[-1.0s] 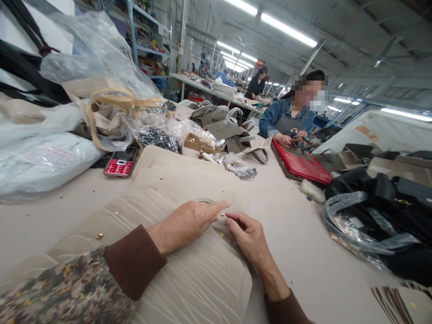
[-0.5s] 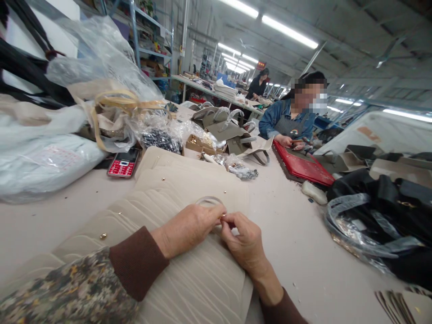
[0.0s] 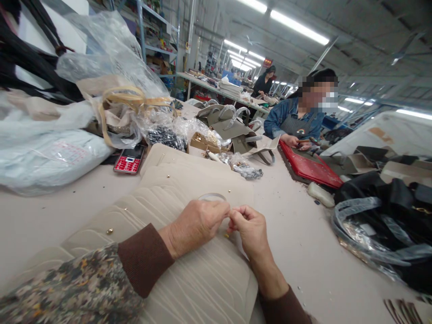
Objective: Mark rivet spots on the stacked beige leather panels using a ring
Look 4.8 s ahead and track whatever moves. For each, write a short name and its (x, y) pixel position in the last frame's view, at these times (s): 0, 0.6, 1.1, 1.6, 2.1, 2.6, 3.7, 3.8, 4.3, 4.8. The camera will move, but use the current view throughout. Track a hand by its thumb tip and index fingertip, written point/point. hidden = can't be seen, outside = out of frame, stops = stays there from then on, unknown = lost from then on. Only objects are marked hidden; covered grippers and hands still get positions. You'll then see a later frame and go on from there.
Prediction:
thin beige ring: (212, 202) (204, 196) (203, 196) (203, 196) (211, 198) (211, 203) (203, 197) stops
left hand: (223, 215)/(221, 221) (215, 212)/(214, 216) (214, 212)/(214, 216) (211, 213)/(214, 217) (220, 212)/(225, 213) (221, 218)/(230, 211) (213, 214)/(214, 217) stops
right hand: (231, 209)/(232, 216) (227, 214)/(228, 222) (230, 211)/(233, 209) (229, 214)/(225, 217) (234, 213)/(230, 213) (232, 220)/(225, 222) (231, 208)/(229, 213) (231, 207)/(230, 209) (238, 207)/(237, 213) (235, 207)/(238, 219)

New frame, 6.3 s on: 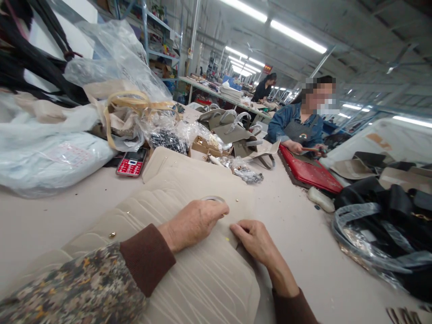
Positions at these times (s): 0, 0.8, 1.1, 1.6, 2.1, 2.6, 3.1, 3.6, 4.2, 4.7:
thin beige ring: (213, 204) (215, 209) (219, 207) (207, 199) (206, 199) (208, 199) (214, 203) (217, 208) (209, 201) (205, 199)
left hand: (219, 216)/(225, 217) (225, 221)/(227, 223) (228, 216)/(227, 221) (214, 215)/(215, 221) (212, 217)/(214, 222) (214, 215)/(217, 221) (222, 217)/(231, 212) (224, 223)/(234, 213) (221, 215)/(220, 219) (214, 215)/(215, 219)
right hand: (233, 224)/(236, 240) (235, 223)/(229, 224) (237, 214)/(236, 221) (235, 222)/(234, 228) (236, 223)/(235, 220) (234, 222)/(232, 227) (240, 219)/(235, 220) (236, 224)/(230, 227) (240, 214)/(240, 219) (237, 216)/(236, 221)

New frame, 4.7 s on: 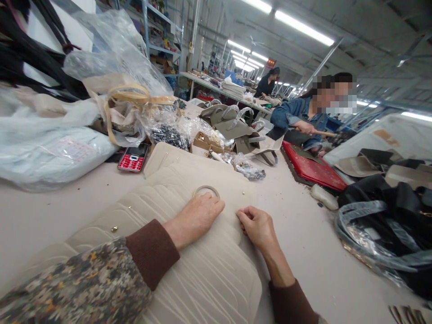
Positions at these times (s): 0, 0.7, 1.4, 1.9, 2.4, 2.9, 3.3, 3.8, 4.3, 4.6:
thin beige ring: (207, 194) (210, 195) (216, 203) (219, 201) (206, 195) (208, 195) (208, 195) (218, 201) (219, 205) (218, 204)
left hand: (215, 210)/(216, 215) (218, 208)/(222, 212) (227, 217)/(235, 207) (230, 212)/(228, 217) (216, 210)/(217, 215) (217, 210)/(218, 214) (219, 209)/(219, 214) (226, 212)/(232, 209) (227, 219)/(236, 212) (227, 216)/(227, 220)
right hand: (239, 212)/(238, 217) (235, 219)/(234, 226) (236, 217)/(229, 220) (239, 209)/(240, 217) (240, 220)/(241, 227) (242, 220)/(245, 224) (240, 218)/(236, 223) (244, 215)/(240, 217) (237, 219)/(231, 222) (235, 219)/(231, 221)

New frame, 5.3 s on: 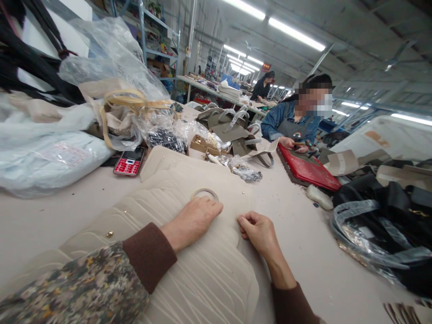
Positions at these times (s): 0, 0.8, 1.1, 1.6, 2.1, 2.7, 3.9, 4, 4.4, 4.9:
thin beige ring: (205, 198) (205, 198) (208, 197) (215, 207) (215, 206) (205, 197) (208, 196) (214, 196) (214, 204) (215, 208)
left hand: (214, 213)/(216, 218) (217, 212)/(218, 217) (218, 211)/(220, 215) (225, 220)/(236, 207) (226, 218)/(223, 226) (215, 212)/(215, 216) (218, 207)/(220, 212) (220, 208)/(223, 212) (226, 218)/(237, 204) (227, 216)/(226, 223)
right hand: (239, 217)/(240, 225) (240, 217)/(236, 220) (234, 222)/(239, 240) (235, 220)/(228, 218) (232, 217)/(230, 220) (242, 215)/(242, 222) (235, 224)/(243, 240) (240, 217)/(239, 226) (235, 218)/(228, 215) (233, 218)/(229, 220)

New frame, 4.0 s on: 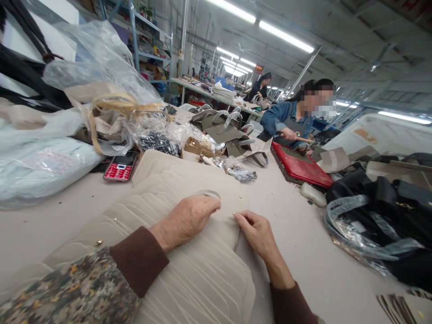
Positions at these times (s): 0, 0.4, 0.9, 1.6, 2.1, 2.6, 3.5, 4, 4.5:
thin beige ring: (207, 199) (208, 206) (209, 211) (198, 200) (197, 200) (206, 202) (210, 208) (197, 198) (202, 191)
left hand: (214, 210)/(217, 214) (220, 221)/(230, 206) (221, 219)/(220, 226) (210, 215)/(210, 219) (210, 213)/(210, 217) (214, 212)/(216, 216) (222, 217)/(221, 222) (209, 209)/(211, 213) (208, 203)/(212, 206)
right hand: (234, 218)/(234, 228) (229, 220)/(222, 217) (227, 220)/(223, 222) (234, 213)/(233, 218) (239, 213)/(239, 215) (231, 226)/(228, 229) (230, 219)/(225, 220) (241, 208)/(240, 210) (240, 210)/(240, 214)

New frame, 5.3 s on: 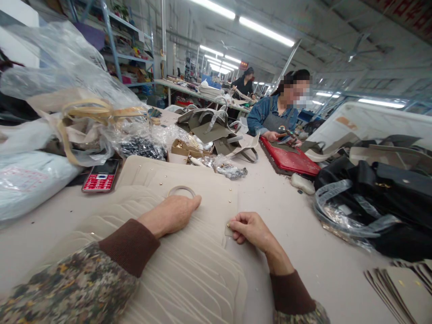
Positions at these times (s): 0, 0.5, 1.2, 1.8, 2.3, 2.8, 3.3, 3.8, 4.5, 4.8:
thin beige ring: (182, 195) (181, 196) (184, 199) (200, 203) (201, 203) (197, 202) (191, 201) (191, 201) (201, 205) (200, 207)
left hand: (189, 208)/(195, 209) (189, 209)/(195, 211) (197, 210)/(197, 214) (212, 220)/(222, 203) (213, 220)/(216, 219) (209, 212)/(210, 217) (199, 215)/(203, 219) (198, 213)/(202, 218) (210, 213)/(218, 210) (213, 219)/(223, 201)
right hand: (229, 225)/(231, 227) (230, 223)/(230, 219) (229, 226)/(227, 232) (222, 220)/(216, 214) (225, 221)/(217, 223) (230, 209)/(231, 216) (230, 216)/(229, 221) (232, 215)/(233, 221) (228, 219)/(224, 222) (221, 218)/(215, 215)

